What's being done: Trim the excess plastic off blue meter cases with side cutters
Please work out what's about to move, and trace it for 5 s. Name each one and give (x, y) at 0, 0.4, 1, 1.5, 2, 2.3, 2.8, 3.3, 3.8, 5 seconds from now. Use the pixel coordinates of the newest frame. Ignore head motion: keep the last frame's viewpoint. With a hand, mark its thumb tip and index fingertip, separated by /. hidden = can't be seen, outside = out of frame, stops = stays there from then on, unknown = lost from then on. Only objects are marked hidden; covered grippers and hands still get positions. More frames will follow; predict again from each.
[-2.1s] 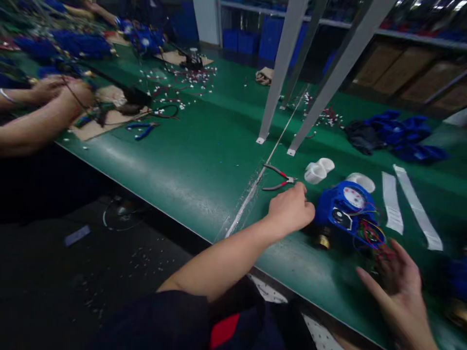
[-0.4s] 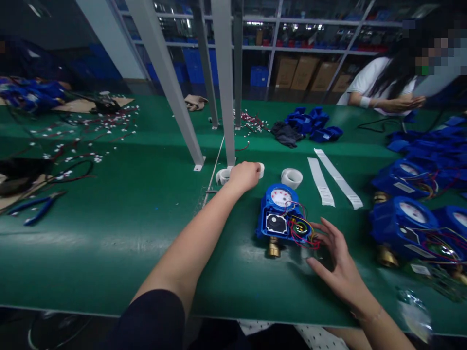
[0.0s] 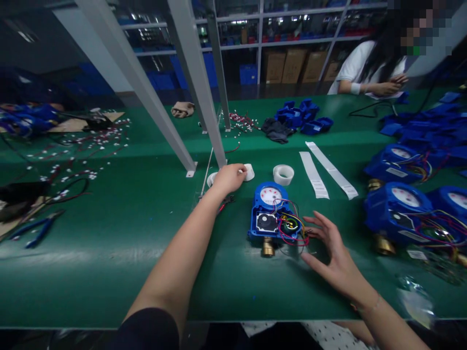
blue water meter with brass fittings: (272, 214) (272, 214) (272, 214) (272, 214) (272, 214) (272, 214) (272, 214) (272, 214) (272, 214) (291, 244)
large roll of barcode labels: (283, 175) (283, 175) (293, 169) (287, 200) (294, 248) (294, 260) (293, 260) (260, 242) (224, 221) (216, 220)
small white barcode sticker: hidden hidden hidden hidden hidden hidden hidden outside (302, 321) (303, 252)
left hand: (246, 174)/(246, 174) (248, 173)/(244, 168) (294, 176)/(292, 176) (291, 237)/(288, 231) (300, 293)/(300, 265) (302, 271)/(303, 290) (299, 281)/(297, 304) (261, 284)/(263, 290) (234, 240)/(228, 225) (280, 271)/(278, 250)
right hand: (304, 253)/(317, 214) (303, 255)/(316, 215) (306, 256)/(321, 216) (344, 245)/(346, 221) (329, 293)/(341, 262) (324, 304)/(336, 287) (324, 313)/(325, 313) outside (314, 322)/(311, 320) (320, 257)/(316, 249)

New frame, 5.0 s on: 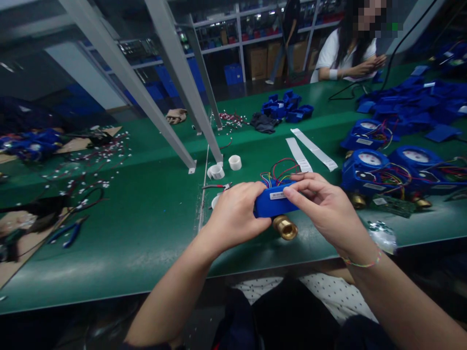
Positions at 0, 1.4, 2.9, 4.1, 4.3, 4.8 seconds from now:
blue water meter with brass fittings: (276, 202) (279, 208) (265, 193) stops
green circuit board with display: hidden hidden (303, 216) (268, 224) (265, 221) (274, 221)
left hand: (266, 215)/(263, 202) (268, 218)/(268, 204) (289, 250)/(288, 236) (270, 237)/(271, 232) (261, 228)/(262, 229) (270, 229)/(262, 227)
right hand: (286, 194)/(287, 194) (279, 198)/(295, 189) (308, 226)/(309, 193) (274, 228)/(273, 226) (294, 229)/(295, 228) (397, 235)/(404, 232)

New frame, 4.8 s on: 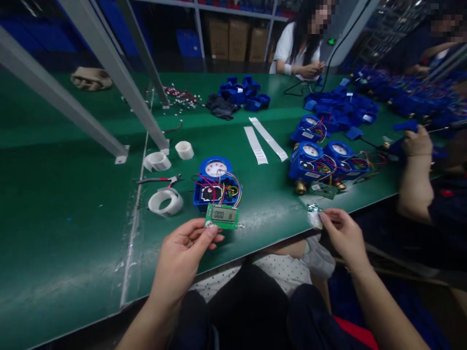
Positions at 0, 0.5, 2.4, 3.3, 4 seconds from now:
green circuit board with display: (222, 217) (228, 216) (246, 210) (256, 203) (246, 211)
left hand: (216, 227)/(209, 224) (227, 226)/(221, 228) (193, 243)/(195, 236) (190, 243)/(194, 235) (193, 246)/(198, 239)
right hand: (324, 214)/(329, 211) (264, 239)/(269, 228) (249, 211)/(249, 192) (263, 187)/(243, 194) (237, 228)/(247, 181)

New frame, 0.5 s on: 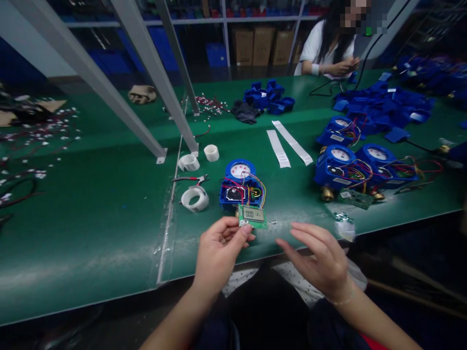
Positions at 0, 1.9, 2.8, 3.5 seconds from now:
green circuit board with display: (252, 216) (269, 212) (280, 206) (270, 212)
left hand: (252, 225)/(246, 227) (220, 238)/(221, 232) (216, 237)/(220, 230) (220, 240)/(223, 234)
right hand: (287, 243)/(294, 232) (273, 213)/(273, 195) (288, 190)/(267, 196) (261, 229)/(272, 183)

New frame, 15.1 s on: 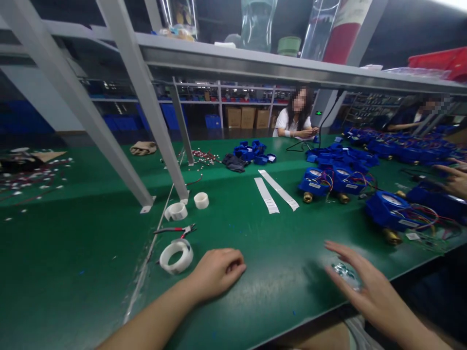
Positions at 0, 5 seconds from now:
right hand: (334, 273)/(329, 246) (253, 164)/(259, 162)

